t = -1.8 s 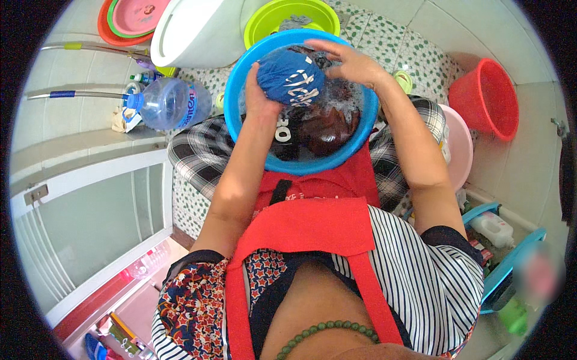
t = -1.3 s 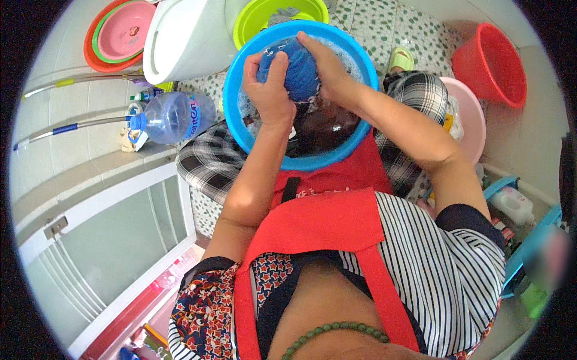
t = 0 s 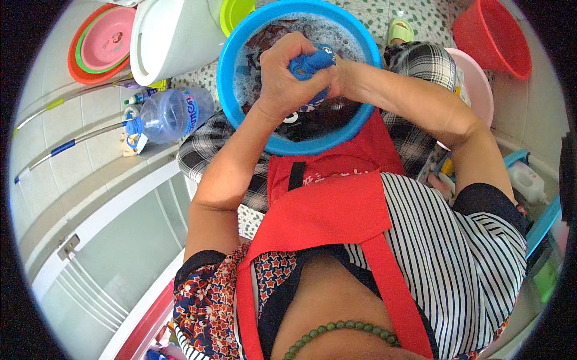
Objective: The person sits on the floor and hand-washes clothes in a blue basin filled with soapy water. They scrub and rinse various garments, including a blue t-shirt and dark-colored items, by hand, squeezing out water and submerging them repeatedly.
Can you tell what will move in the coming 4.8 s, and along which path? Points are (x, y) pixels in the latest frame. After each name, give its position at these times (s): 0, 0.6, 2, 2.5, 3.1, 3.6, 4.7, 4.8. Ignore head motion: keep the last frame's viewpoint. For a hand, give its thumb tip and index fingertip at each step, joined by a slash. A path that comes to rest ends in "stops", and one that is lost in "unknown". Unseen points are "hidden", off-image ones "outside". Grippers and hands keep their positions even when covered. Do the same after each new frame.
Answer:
blue t-shirt with white lettering: (312, 68) (244, 18) outside (243, 13) stops
dark brown garment: (269, 40) (269, 40) (269, 40) (269, 40) (284, 59) (257, 59) (273, 64) (274, 60)
left hand: (330, 69)/(313, 59) (213, 4)/outside outside (251, 15)/(251, 10) (289, 85)/(279, 73) (283, 84)/(269, 70) (261, 65)/(255, 51) (268, 66)/(262, 52)
right hand: (289, 55)/(284, 66) outside outside (282, 15)/(278, 10) (305, 60)/(307, 49) outside (311, 65)/(297, 46) (307, 72)/(292, 51)

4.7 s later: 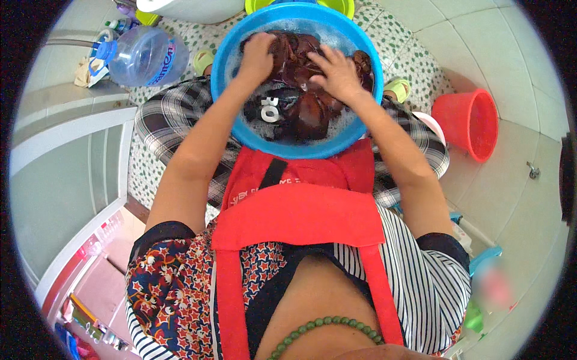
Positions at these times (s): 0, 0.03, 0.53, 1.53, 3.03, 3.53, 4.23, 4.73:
dark brown garment: (296, 61) (296, 58) (302, 62) (305, 52) (306, 61) (307, 60) (316, 56) (310, 71)
left hand: (272, 53)/(276, 38) (275, 58)/(280, 42) (291, 77)/(288, 74) (276, 38)/(285, 52) (292, 56)/(290, 57) (287, 60)/(300, 60) (285, 64)/(311, 74) (286, 54)/(305, 56)
right hand: (317, 78)/(315, 56) (308, 82)/(307, 57) (309, 86)/(314, 79) (323, 43)/(326, 39) (312, 63)/(318, 56) (259, 80)/(268, 76) (322, 72)/(324, 64) (278, 85)/(282, 77)

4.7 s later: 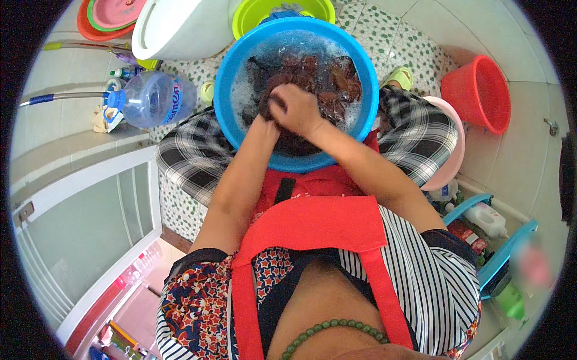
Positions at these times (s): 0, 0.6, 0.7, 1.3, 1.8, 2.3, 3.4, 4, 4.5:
dark brown garment: (299, 83) (298, 76) (299, 80) (307, 79) (292, 73) (296, 74) (293, 87) (299, 77) (290, 96)
left hand: (275, 73)/(293, 70) (295, 94)/(280, 85) (297, 98)/(285, 89) (284, 65)/(292, 65) (278, 69)/(287, 65) (302, 89)/(289, 63) (286, 77)/(299, 72) (285, 74)/(306, 75) (276, 74)/(292, 69)
right hand: (271, 103)/(273, 95) (311, 86)/(310, 71) (315, 90)/(312, 75) (314, 76)/(311, 66) (275, 88)/(280, 78) (317, 82)/(312, 68) (271, 120)/(268, 106) (306, 85)/(305, 68) (260, 136)/(256, 125)

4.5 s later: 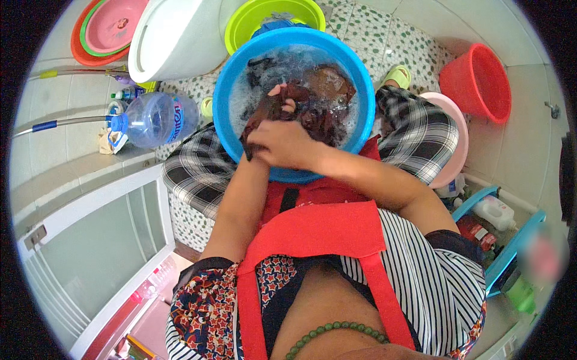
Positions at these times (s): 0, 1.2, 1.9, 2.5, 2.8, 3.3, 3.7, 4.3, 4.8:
dark brown garment: (287, 108) (303, 94) (291, 89) (286, 76) (298, 88) (306, 104) (304, 93) (281, 91) (293, 86)
left hand: (271, 87)/(286, 80) (277, 79)/(283, 78) (273, 71)/(286, 66) (261, 68)/(258, 61) (311, 114)/(293, 87) (301, 108)/(297, 101) (287, 89)/(282, 84) (288, 78)/(285, 71) (297, 101)/(276, 82)
right hand: (259, 151)/(255, 141) (308, 80)/(308, 70) (294, 65)/(297, 60) (307, 69)/(305, 50) (318, 103)/(305, 85) (315, 95)/(305, 80) (311, 84)/(306, 73) (275, 94)/(276, 80) (313, 96)/(308, 71)

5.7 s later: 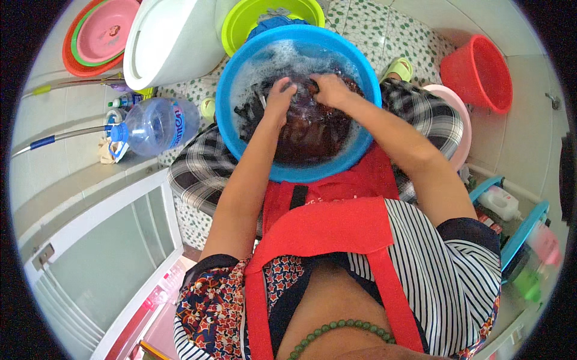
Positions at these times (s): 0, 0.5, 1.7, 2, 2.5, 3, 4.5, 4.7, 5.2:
dark brown garment: (304, 97) (276, 93) (260, 87) (271, 88) (282, 99) (281, 30) (272, 20) stops
black garment with white lettering: (257, 106) (257, 106) (257, 106) (257, 106) (257, 106) (257, 106) (272, 108) (282, 96) (286, 97)
left hand: (291, 84)/(290, 82) (259, 83)/(275, 72) (254, 71)/(278, 59) (255, 71)/(276, 57) (262, 83)/(277, 72) (236, 26)/(251, 22) (203, 27)/(199, 11) (133, 8)/outside (254, 94)/(242, 85)
right hand: (317, 92)/(312, 81) (273, 98)/(264, 73) (286, 88)/(288, 67) (297, 65)/(285, 64) (294, 71)/(284, 73) (298, 8)/(287, 9) (311, 82)/(308, 79) (311, 69)/(297, 78) (307, 80)/(308, 68)

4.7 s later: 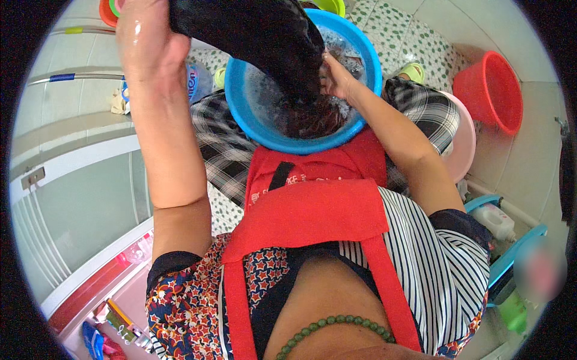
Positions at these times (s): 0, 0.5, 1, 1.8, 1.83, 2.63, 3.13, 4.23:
black garment with white lettering: (269, 38) (292, 71) (298, 83) (307, 81) (308, 81) (283, 66) (297, 66) (309, 81)
left hand: outside (264, 65)/(255, 55) (290, 96)/(289, 78) (286, 92)/(284, 80) (285, 93)/(283, 83) (282, 67)/(294, 63) (286, 70)/(283, 56) (301, 74)/(307, 60)
right hand: (321, 49)/(308, 58) (314, 56)/(317, 47) (309, 92)/(306, 75) (336, 90)/(336, 69) (339, 89)/(340, 69) (281, 76)/(290, 72) (320, 68)/(332, 61) (323, 72)/(330, 65)

